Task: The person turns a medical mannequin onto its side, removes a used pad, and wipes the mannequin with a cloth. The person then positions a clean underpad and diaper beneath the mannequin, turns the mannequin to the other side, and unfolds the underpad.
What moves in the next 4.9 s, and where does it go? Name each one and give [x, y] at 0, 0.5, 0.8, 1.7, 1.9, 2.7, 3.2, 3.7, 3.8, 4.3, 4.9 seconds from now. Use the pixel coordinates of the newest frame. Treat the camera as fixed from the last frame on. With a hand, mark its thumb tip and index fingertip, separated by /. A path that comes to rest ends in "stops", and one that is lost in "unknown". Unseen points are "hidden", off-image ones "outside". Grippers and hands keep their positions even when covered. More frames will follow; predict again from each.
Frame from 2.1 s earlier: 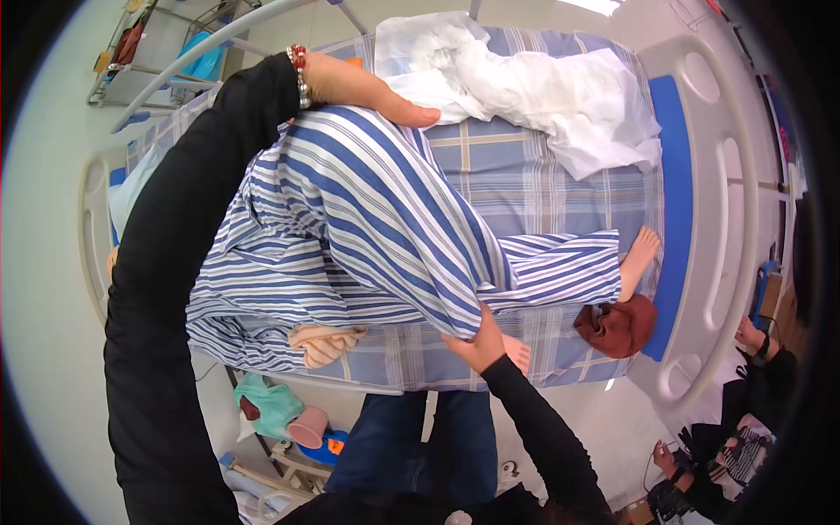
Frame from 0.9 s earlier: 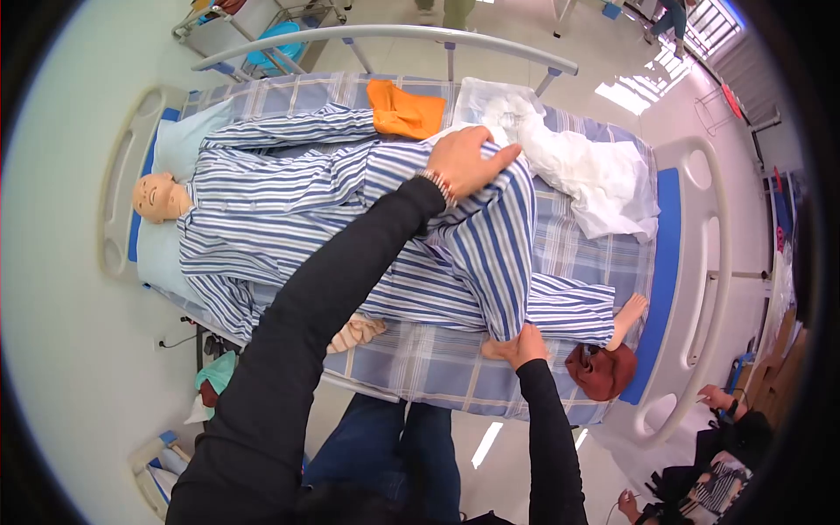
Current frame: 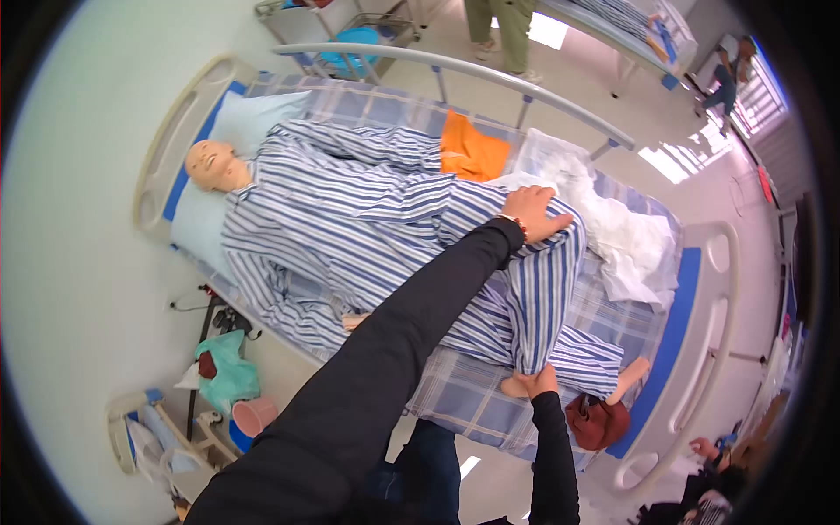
medical mannequin in striped pajamas: [381, 236] [338, 199] [341, 195] [315, 229] [324, 223] [386, 260] [281, 214] [321, 209] [317, 204] [330, 202] [330, 197]
left hand: [568, 217]/[550, 192] [478, 182]/[477, 167] [290, 236]/[289, 232] [273, 304]/[273, 297] [243, 283]/[248, 280] [293, 304]/[286, 269] [227, 301]/[220, 268] [274, 162]/[282, 165] [263, 158]/[263, 152] [273, 152]/[268, 132] [265, 134]/[261, 115]
right hand: [518, 377]/[542, 366] [520, 217]/[532, 206] [420, 165]/[426, 158] [312, 179]/[313, 171] [274, 207]/[297, 212] [366, 335]/[380, 339] [184, 297]/[201, 264] [244, 196]/[254, 169] [242, 190]/[250, 163] [246, 196]/[259, 168] [238, 180]/[253, 158]

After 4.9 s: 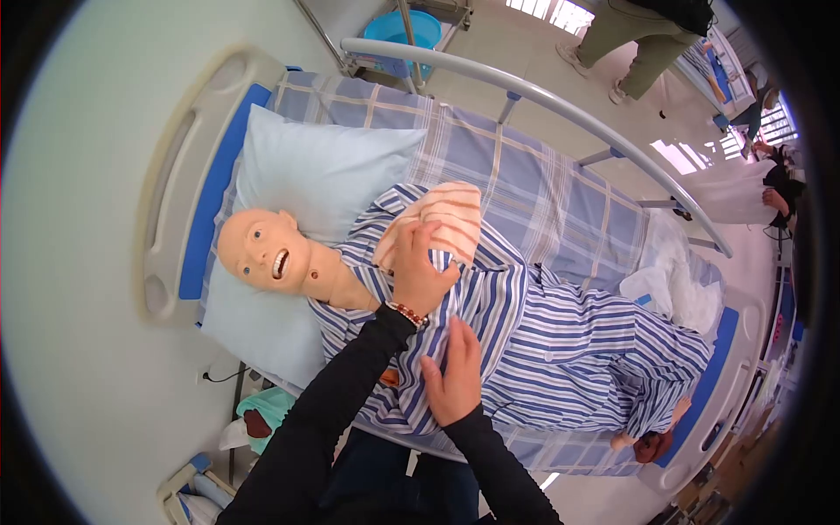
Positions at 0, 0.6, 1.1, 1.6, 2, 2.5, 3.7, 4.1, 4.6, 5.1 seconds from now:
medical mannequin in striped pajamas: [518, 335] [549, 340] [544, 327] [540, 303] [551, 280] [547, 287] [553, 295] [557, 294] [553, 298] [563, 310]
left hand: [446, 261]/[437, 224] [442, 144]/[411, 156] [456, 206]/[426, 205] [438, 204]/[412, 195] [459, 229]/[430, 210] [454, 241]/[431, 219] [455, 243]/[428, 224] [457, 240]/[429, 220] [455, 243]/[428, 226] [454, 248]/[426, 228]
right hand: [427, 357]/[452, 320] [638, 232]/[636, 245] [588, 298]/[594, 305] [601, 299]/[599, 301] [621, 306]/[618, 321] [611, 338]/[618, 334] [610, 340]/[615, 339] [612, 338]/[616, 337] [592, 350]/[613, 340] [589, 353]/[611, 342]

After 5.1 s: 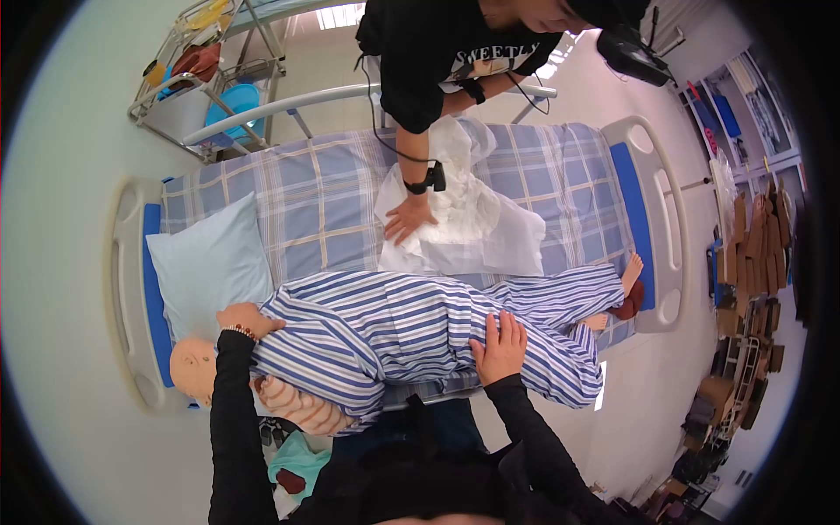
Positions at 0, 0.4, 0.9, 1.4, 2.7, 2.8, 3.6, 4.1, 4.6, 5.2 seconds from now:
medical mannequin in striped pajamas: [407, 328] [419, 320] [385, 305] [389, 296] [436, 318] [444, 322] [433, 344] [423, 336] [421, 327] [422, 323]
white adult diaper: [459, 210] [459, 210] [390, 180] [447, 181] [464, 208] [469, 213] [486, 229] [499, 220] [476, 213] [475, 217]
left hand: [283, 324]/[255, 319] [283, 326]/[254, 314] [281, 323]/[252, 312] [279, 321]/[253, 304] [282, 322]/[258, 305] [282, 324]/[258, 306] [286, 326]/[261, 305] stops
right hand: [475, 340]/[493, 316] [498, 277]/[502, 274] [407, 224]/[418, 202] [437, 221]/[453, 194] [466, 236]/[466, 239] [527, 220]/[536, 214] [592, 261]/[599, 261] [487, 269]/[482, 264] [475, 260]/[474, 257] [453, 268]/[453, 266]

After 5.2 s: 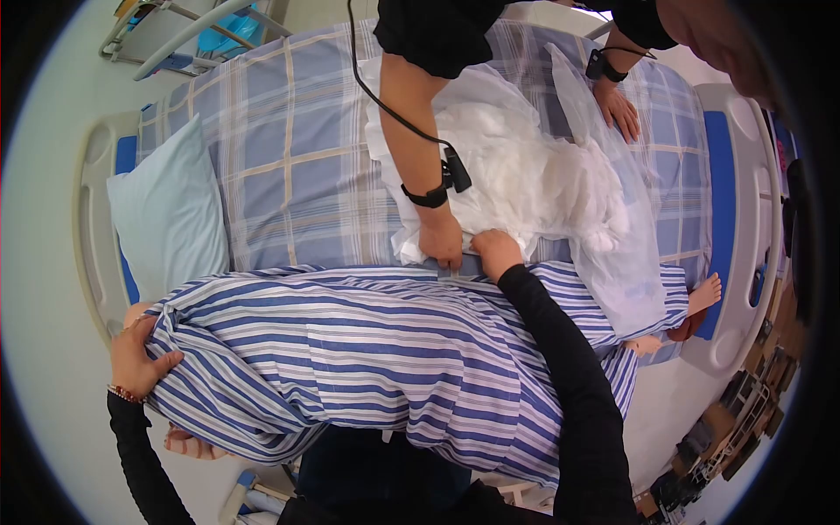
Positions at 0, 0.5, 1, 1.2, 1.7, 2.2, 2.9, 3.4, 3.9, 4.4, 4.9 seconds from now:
medical mannequin in striped pajamas: [394, 354] [374, 355] [371, 355] [369, 358] [367, 356] [367, 353] [362, 350] [365, 352] [367, 354] [361, 350] [365, 355]
white adult diaper: [525, 184] [504, 206] [504, 207] [503, 213] [502, 210] [493, 203] [492, 201] [493, 204] [499, 237] stops
right hand: [474, 249]/[475, 246] [456, 281]/[451, 274] [444, 280]/[441, 273] [446, 287]/[444, 281] [448, 282]/[448, 279] [445, 262]/[443, 254] [433, 243]/[434, 234] [423, 265]/[416, 255] [447, 293]/[445, 290] [379, 266]/[389, 279] [458, 296]/[464, 301]

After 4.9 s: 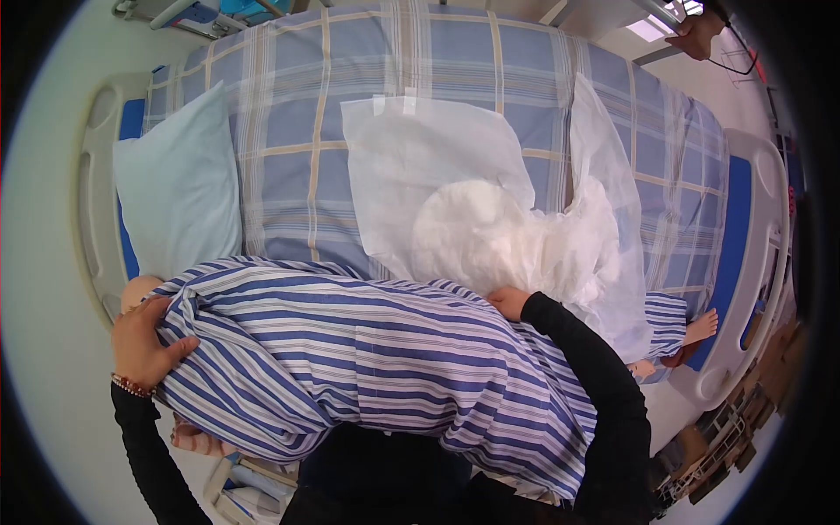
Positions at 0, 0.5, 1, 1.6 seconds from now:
medical mannequin in striped pajamas: [398, 357] [374, 412] [400, 335] [334, 335]
white adult diaper: [525, 249] [472, 177] stops
left hand: [190, 347]/[170, 307] [190, 345]/[167, 311] [226, 216]/[202, 205] [164, 216]/[167, 207]
right hand: [482, 303]/[486, 308] [501, 471]/[544, 442] [541, 307]/[561, 316] [509, 233]/[525, 229]

